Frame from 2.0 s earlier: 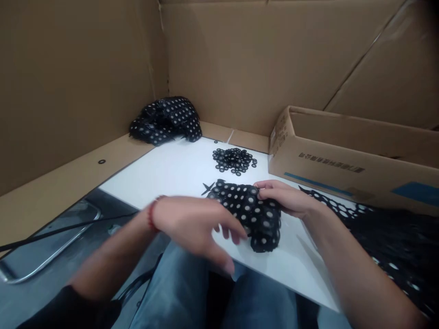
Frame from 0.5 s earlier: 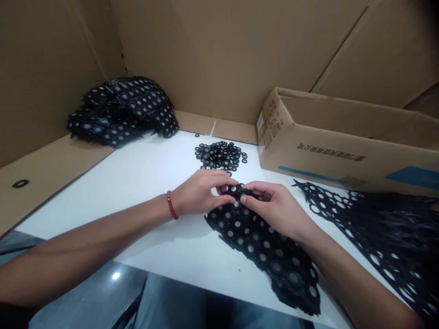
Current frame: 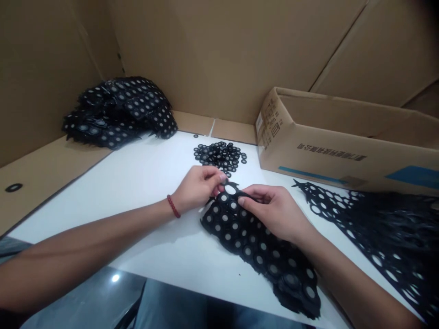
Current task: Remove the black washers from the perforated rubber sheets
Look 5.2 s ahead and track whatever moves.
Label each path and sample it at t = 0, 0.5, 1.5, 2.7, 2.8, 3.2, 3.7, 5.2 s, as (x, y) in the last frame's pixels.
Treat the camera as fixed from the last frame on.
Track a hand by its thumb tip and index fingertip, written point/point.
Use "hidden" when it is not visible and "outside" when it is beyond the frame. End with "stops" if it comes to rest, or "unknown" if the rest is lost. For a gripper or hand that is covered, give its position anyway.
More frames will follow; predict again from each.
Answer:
black perforated rubber sheet: (261, 245) (262, 246) (256, 240) (262, 247) (259, 247) (261, 244) (262, 249) (247, 236)
left hand: (226, 174)/(226, 185) (228, 187)/(233, 183) (228, 174)/(224, 189) (245, 207)/(245, 201) (238, 191)/(237, 199) (223, 178)/(225, 162) (247, 213)/(245, 203) (215, 163)/(215, 175)
right hand: (238, 200)/(237, 204) (242, 209)/(250, 216) (240, 201)/(259, 210) (244, 208)/(243, 213) (243, 206)/(241, 212) (246, 208)/(243, 208) (245, 211)/(239, 212) (245, 203)/(265, 213)

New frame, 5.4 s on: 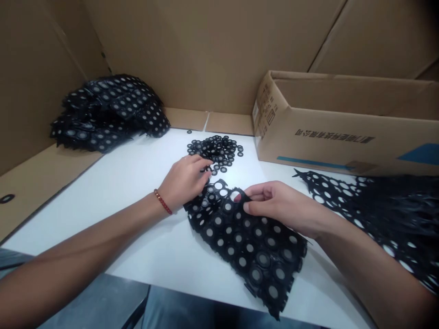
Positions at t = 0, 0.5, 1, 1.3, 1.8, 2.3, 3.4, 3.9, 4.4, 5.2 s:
black perforated rubber sheet: (246, 238) (250, 247) (243, 245) (240, 228) (243, 230) (233, 225) (232, 234) (231, 216) (232, 222) (227, 218)
left hand: (209, 170)/(211, 166) (235, 213)/(243, 200) (226, 190)/(225, 203) (204, 161)/(204, 168) (237, 210)/(238, 196) (223, 170)/(214, 191) (235, 202)/(237, 202) (212, 167)/(212, 155) (234, 201)/(233, 204) (210, 158)/(213, 177)
right hand: (241, 207)/(241, 208) (244, 217)/(229, 210) (240, 209)/(240, 218) (242, 200)/(247, 204) (243, 208)/(234, 204) (238, 198)/(248, 211) (240, 212)/(234, 212) (238, 197)/(263, 203) (240, 204)/(241, 204) (239, 199)/(244, 205)

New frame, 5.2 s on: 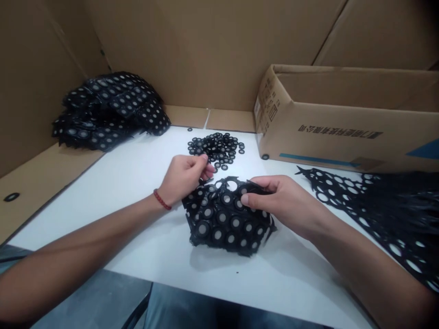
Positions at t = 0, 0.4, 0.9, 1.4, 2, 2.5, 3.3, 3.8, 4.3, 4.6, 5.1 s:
black perforated rubber sheet: (228, 216) (226, 216) (218, 213) (219, 208) (226, 220) (222, 221) (217, 207) (218, 211) (218, 218) (215, 207) (221, 206)
black rubber washer: hidden hidden hidden hidden hidden hidden (242, 182) (238, 183) (237, 189) (208, 159) hidden
left hand: (210, 156)/(213, 174) (235, 187)/(237, 178) (230, 179)/(226, 194) (211, 169)/(213, 161) (231, 200)/(239, 187) (226, 183)/(220, 201) (212, 162)/(210, 164) (232, 194)/(236, 184) (240, 199)/(237, 207) (209, 154)/(214, 172) (227, 181)/(229, 174)
right hand: (239, 197)/(245, 202) (241, 208)/(237, 203) (239, 202)/(248, 212) (240, 196)/(241, 197) (241, 202)/(241, 208) (236, 202)/(241, 215) (238, 190)/(248, 201) (237, 194)/(241, 205) (237, 196)/(241, 208) (241, 191)/(248, 204) (248, 183)/(247, 193)

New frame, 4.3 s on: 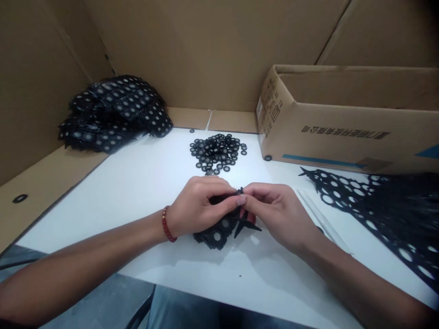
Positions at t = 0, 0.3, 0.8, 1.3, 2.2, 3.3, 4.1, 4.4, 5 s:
black perforated rubber sheet: (219, 221) (217, 209) (223, 208) (223, 211) (226, 211) (228, 227) (225, 215) (228, 217) (238, 215)
black rubber washer: (239, 192) (209, 161) hidden hidden hidden hidden hidden hidden hidden
black rubber washer: hidden hidden hidden hidden hidden (233, 196) (212, 166) hidden hidden
left hand: (242, 202)/(239, 209) (210, 156)/(215, 174) (228, 183)/(231, 176) (240, 206)/(239, 196) (211, 166)/(212, 164) (229, 199)/(231, 203) (214, 161)/(217, 178) (220, 172)/(223, 162) (208, 156)/(210, 164)
right hand: (238, 198)/(243, 211) (243, 194)/(250, 207) (249, 185)/(248, 195) (234, 198)/(235, 203) (260, 189)/(270, 198) (238, 197)/(241, 210) (242, 192)/(242, 198) (244, 191)/(242, 195) (260, 189)/(267, 190)

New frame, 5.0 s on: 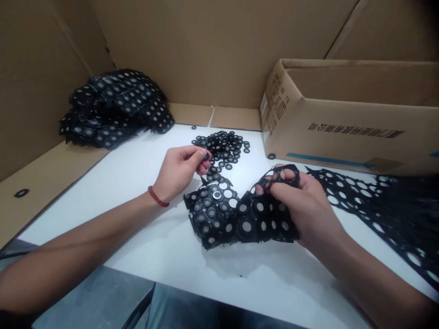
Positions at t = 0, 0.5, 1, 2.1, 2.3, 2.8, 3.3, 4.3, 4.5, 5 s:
black perforated rubber sheet: (240, 214) (252, 220) (247, 218) (258, 190) (249, 183) (233, 201) (232, 203) (234, 197) (234, 201) (244, 206)
left hand: (210, 153)/(213, 162) (238, 201)/(245, 183) (227, 191)/(235, 176) (223, 188)/(213, 183) (213, 176)/(204, 172) (203, 164)/(203, 163) (195, 271)/(209, 273) (211, 157)/(210, 161) (214, 158)/(208, 157) (251, 189)/(244, 193)
right hand: (264, 188)/(271, 189) (259, 194)/(256, 199) (258, 195)/(258, 182) (287, 171)/(292, 154) (284, 170)/(292, 162) (257, 192)/(270, 191) (257, 196)/(268, 192) (260, 187)/(265, 187) (255, 193)/(268, 195) (256, 187)/(259, 188)

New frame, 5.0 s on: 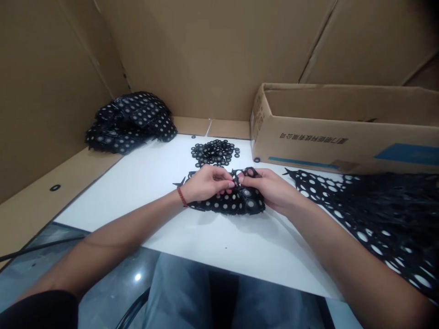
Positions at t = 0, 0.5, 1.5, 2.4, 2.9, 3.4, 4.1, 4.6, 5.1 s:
black perforated rubber sheet: (230, 196) (227, 194) (229, 196) (238, 195) (233, 196) (240, 199) (235, 195) (243, 202) (245, 199)
left hand: (235, 182)/(231, 187) (208, 157)/(208, 156) (206, 159)/(207, 158) (226, 180)/(226, 186) (207, 159)/(210, 154) (235, 192)/(234, 186) (211, 161)/(216, 152) (243, 198)/(234, 195) (208, 159)/(210, 153)
right hand: (239, 180)/(241, 182) (241, 188)/(250, 191) (237, 186)/(248, 193) (243, 189)/(241, 187) (239, 188)/(253, 194) (238, 189)/(246, 184) (240, 186)/(246, 188) (238, 191)/(244, 194) (241, 190)/(250, 194)

